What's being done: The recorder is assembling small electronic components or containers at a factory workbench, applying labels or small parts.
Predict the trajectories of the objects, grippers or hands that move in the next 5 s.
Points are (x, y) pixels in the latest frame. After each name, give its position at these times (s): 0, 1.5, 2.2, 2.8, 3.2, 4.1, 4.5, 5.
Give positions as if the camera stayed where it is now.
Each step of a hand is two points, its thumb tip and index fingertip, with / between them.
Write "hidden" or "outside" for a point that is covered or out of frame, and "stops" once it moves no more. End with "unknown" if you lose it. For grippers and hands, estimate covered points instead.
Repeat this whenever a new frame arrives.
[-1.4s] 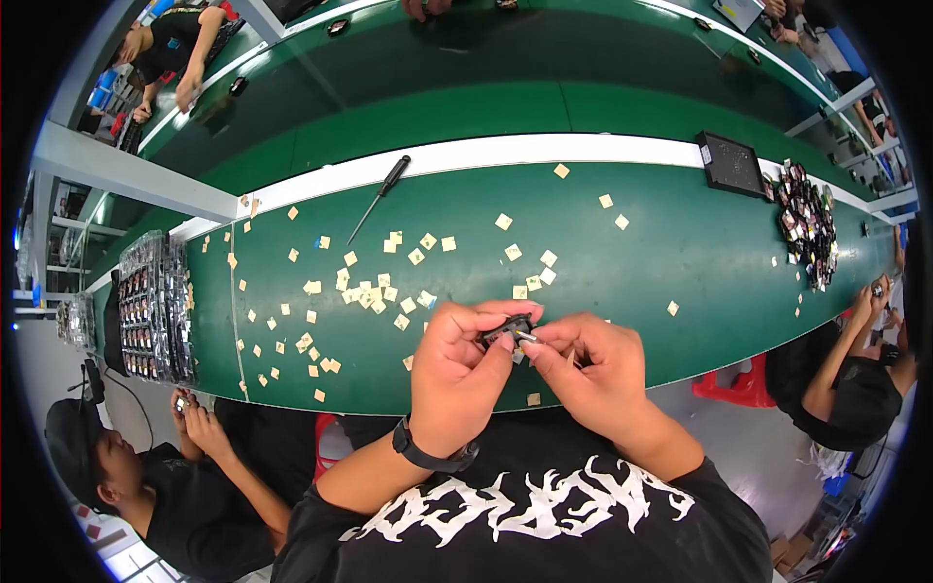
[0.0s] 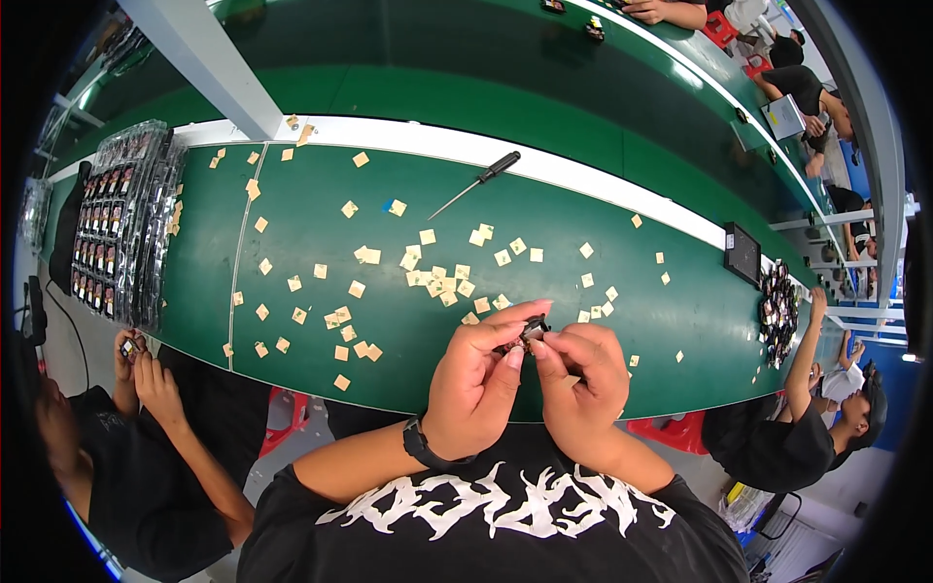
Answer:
black smartwatch case with circuit board: (531, 331) (451, 319) (428, 329) (413, 370) (414, 384) (229, 279) (261, 301) (261, 301)
black smartwatch case with circuit board: hidden hidden hidden hidden hidden (567, 357) (518, 389) (490, 357)
metal tweezers: (569, 357) (532, 334) (521, 373) (510, 409) (492, 426) (524, 423) (537, 422) (563, 372)
left hand: (518, 356)/(520, 334) (475, 335)/(477, 310) (466, 347)/(465, 320) (451, 371)/(463, 346) (448, 380)/(463, 357) (233, 283)/(224, 254) (491, 400)/(507, 359) (488, 363)/(496, 336)
right hand: (535, 347)/(549, 338) (501, 334)/(505, 322) (480, 350)/(483, 328) (502, 379)/(483, 362) (497, 390)/(478, 377) (554, 371)/(577, 335) (524, 412)/(521, 367) (544, 370)/(548, 376)

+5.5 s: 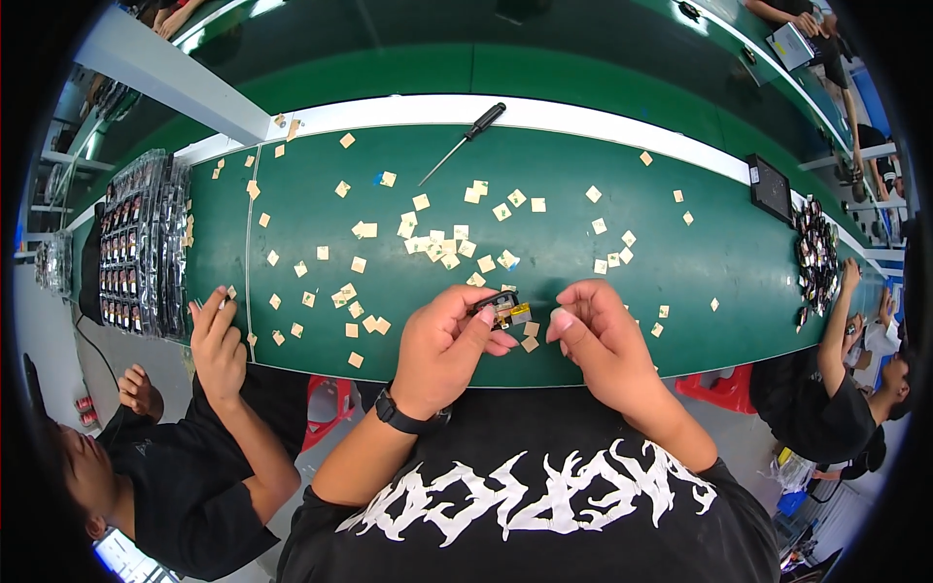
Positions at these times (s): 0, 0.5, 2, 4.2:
black smartwatch case with circuit board: (499, 309) (492, 303) (481, 302) (352, 306)
metal tweezers: (570, 336) (559, 342) (545, 319) hidden
left hand: (490, 314)/(498, 296) (488, 313)/(490, 297) (489, 312)/(492, 289) (348, 315)/(339, 287)
right hand: (559, 315)/(559, 315) (556, 360)/(549, 359) (521, 325)/(519, 305) (774, 260)/(777, 266)

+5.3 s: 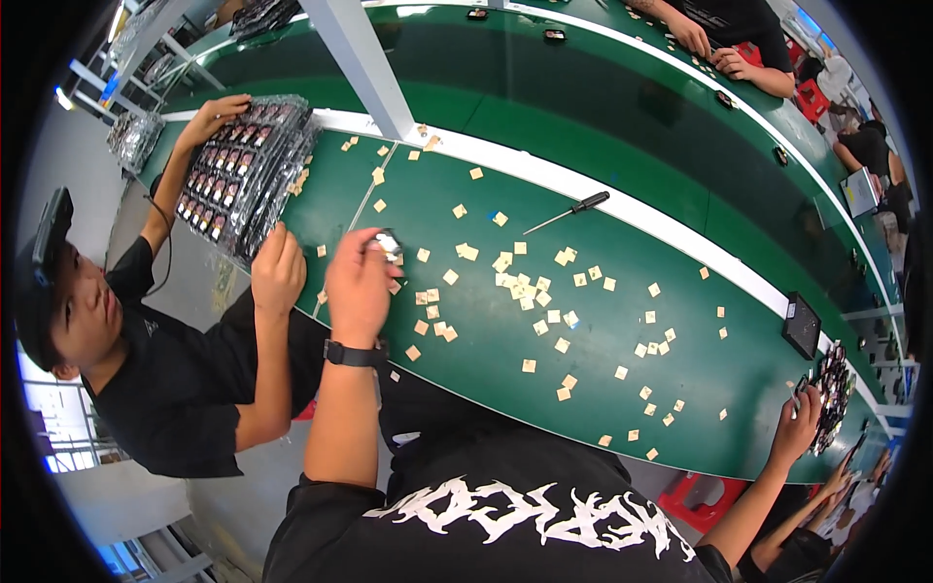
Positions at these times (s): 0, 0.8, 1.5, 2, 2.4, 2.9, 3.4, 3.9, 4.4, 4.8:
black smartwatch case with circuit board: (386, 245) (344, 217) (344, 217) hidden hidden hidden hidden hidden hidden hidden
black smartwatch case with circuit board: (802, 389) (600, 355) (534, 335) (529, 324) (536, 331) (537, 342) (530, 337) (530, 329) stops
metal tweezers: hidden (590, 408) (583, 370) (579, 364) (561, 352) (565, 368) (578, 361) (593, 385) (574, 359) (560, 364)
left hand: (376, 245)/(383, 233) (504, 313)/(515, 290) (534, 345)/(547, 322) (530, 336)/(539, 306) (529, 341)/(541, 311) (533, 351)/(543, 326) (538, 355)/(540, 319) (528, 339)/(536, 305) stops
right hand: (798, 403)/(804, 394) (605, 385)/(608, 375) (566, 365)/(581, 398) (564, 365)/(558, 345) (546, 352)/(542, 358) (544, 363)/(546, 363) (561, 358)/(561, 348) (575, 368)/(595, 391) (565, 368)/(567, 357) (555, 370)/(552, 356)

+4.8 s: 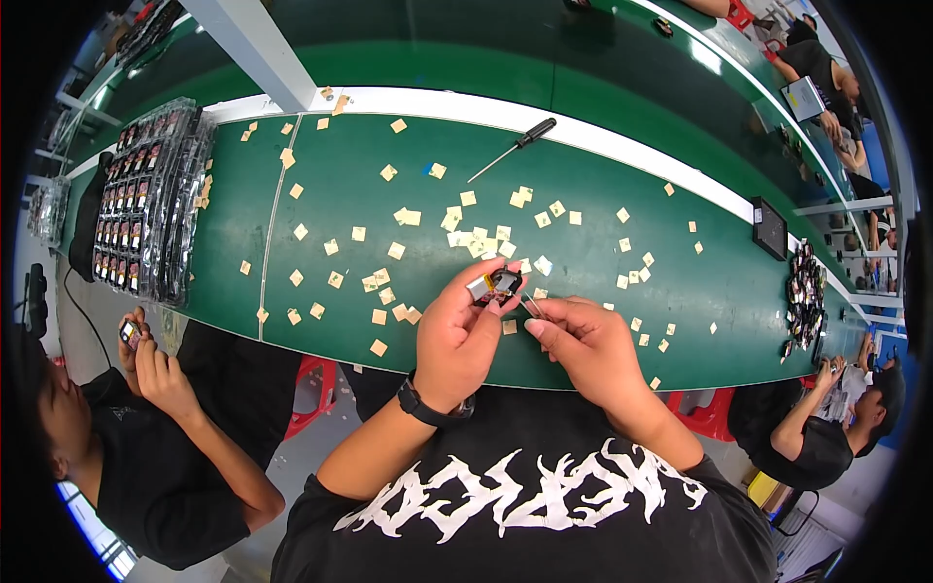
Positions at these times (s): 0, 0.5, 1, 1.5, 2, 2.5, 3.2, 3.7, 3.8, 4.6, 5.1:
black smartwatch case with circuit board: (499, 286) (501, 284) (508, 293) (506, 288) (502, 284) (499, 287) (508, 292) (512, 296) (511, 294) (512, 298) (552, 372)
metal tweezers: (541, 316) (528, 323) (528, 322) (533, 340) (528, 329) (568, 310) (559, 295) (556, 309) (552, 306) (553, 282) (615, 363)
left hand: (495, 305)/(501, 258) (493, 302)/(501, 259) (492, 312)/(514, 267) (492, 308)/(508, 266) (487, 304)/(501, 261) (502, 299)/(499, 257) (506, 300)/(517, 267) (508, 303)/(522, 273) (508, 304)/(522, 274) (511, 315)/(522, 283) (540, 383)/(543, 365)
right hand: (538, 325)/(529, 308) (530, 323)/(514, 311) (526, 320)/(513, 311) (524, 321)/(514, 318) (524, 323)/(519, 321) (550, 309)/(556, 310) (531, 305)/(530, 288) (532, 310)/(535, 303) (528, 310)/(531, 303) (516, 302)/(527, 300) (570, 378)/(564, 366)

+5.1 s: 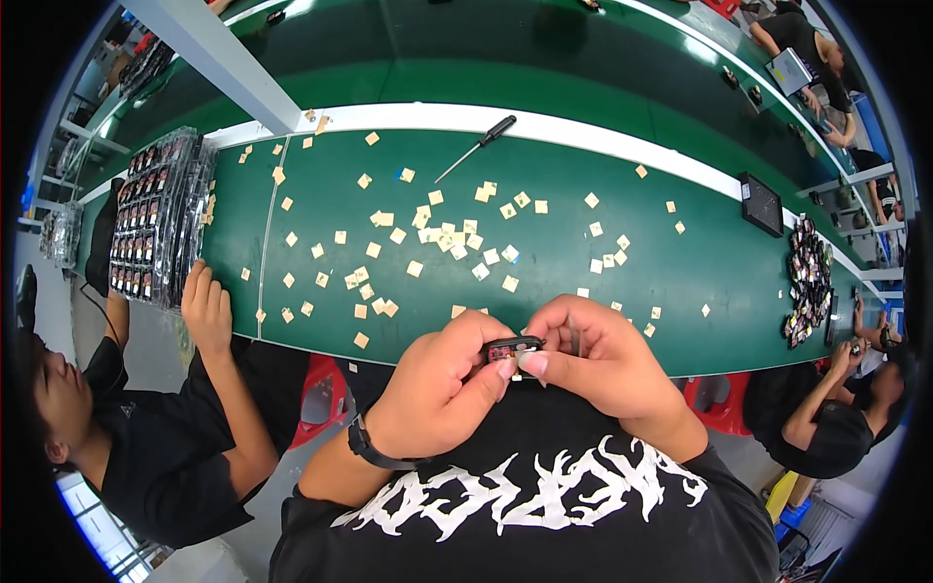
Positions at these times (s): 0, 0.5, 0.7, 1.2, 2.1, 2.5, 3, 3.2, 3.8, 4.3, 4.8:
black smartwatch case with circuit board: (512, 351) (544, 388) (547, 388) (533, 388) (517, 383) (519, 392) (522, 397) (525, 400) (515, 383) stops
metal tweezers: (574, 340) (614, 372) (618, 374) (602, 431) (562, 406) (557, 420) (558, 425) (557, 427) (572, 407) (549, 416) (567, 410)
left hand: (501, 364)/(505, 346) (521, 408)/(544, 367) (522, 405)/(547, 361) (507, 402)/(539, 346) (489, 400)/(522, 345) (499, 406)/(526, 355) (494, 411)/(533, 356) (500, 411)/(533, 360) (500, 397)/(525, 346) (483, 404)/(518, 344) (479, 406)/(513, 342)
right hand: (526, 355)/(523, 345) (567, 393)/(563, 364) (578, 397)/(575, 355) (587, 442)/(593, 412) (589, 410)/(583, 394) (580, 421)/(576, 404) (580, 422)/(578, 411) (582, 426)/(580, 415) (594, 414)/(593, 399) (573, 423)/(573, 406) (590, 419)/(588, 399)

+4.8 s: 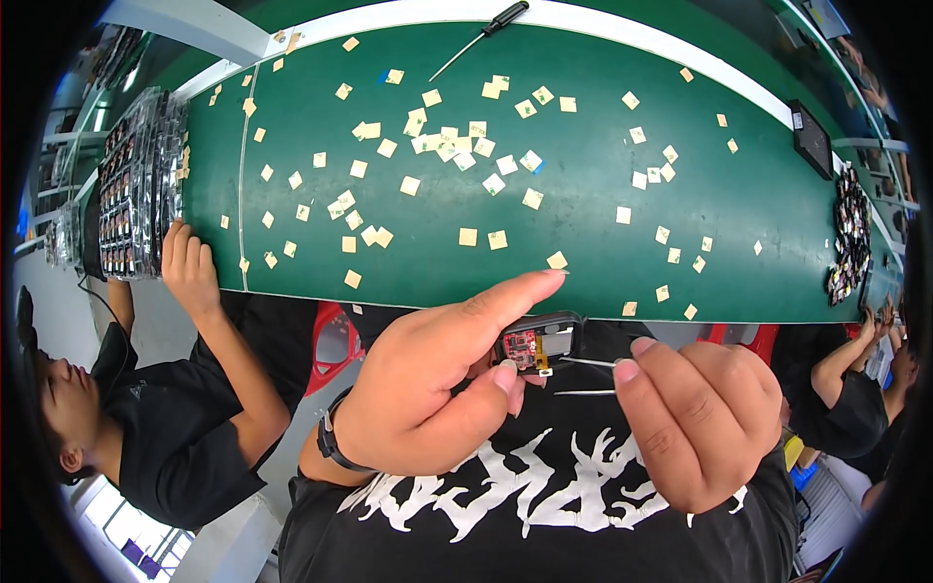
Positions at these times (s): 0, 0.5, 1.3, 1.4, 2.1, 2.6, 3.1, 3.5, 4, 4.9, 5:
black smartwatch case with circuit board: (538, 344) (556, 353) (554, 343) (554, 343) (551, 344) (549, 337) (524, 324) (529, 329) (526, 336) (545, 356) (545, 357)
metal tweezers: (609, 377) (591, 389) (586, 377) (589, 378) (581, 377) (572, 370) (600, 359) (572, 372) (585, 380) (576, 386) (574, 385)
left hand: (492, 368)/(538, 279) (525, 365)/(553, 299) (516, 347)/(550, 295) (516, 347)/(550, 295) (517, 347)/(549, 294) (506, 343)/(558, 279) (512, 325)/(536, 286) (492, 350)/(531, 286) (489, 358)/(529, 287) (496, 384)/(549, 308) (496, 382)/(552, 307)
right hand: (637, 390)/(638, 367) (624, 393)/(621, 368) (618, 387)/(613, 364) (620, 387)/(618, 363) (616, 388)/(608, 359) (611, 384)/(604, 357) (626, 371)/(626, 342) (599, 382)/(595, 353) (612, 392)/(609, 362) (603, 399)/(601, 365) (605, 402)/(601, 365)

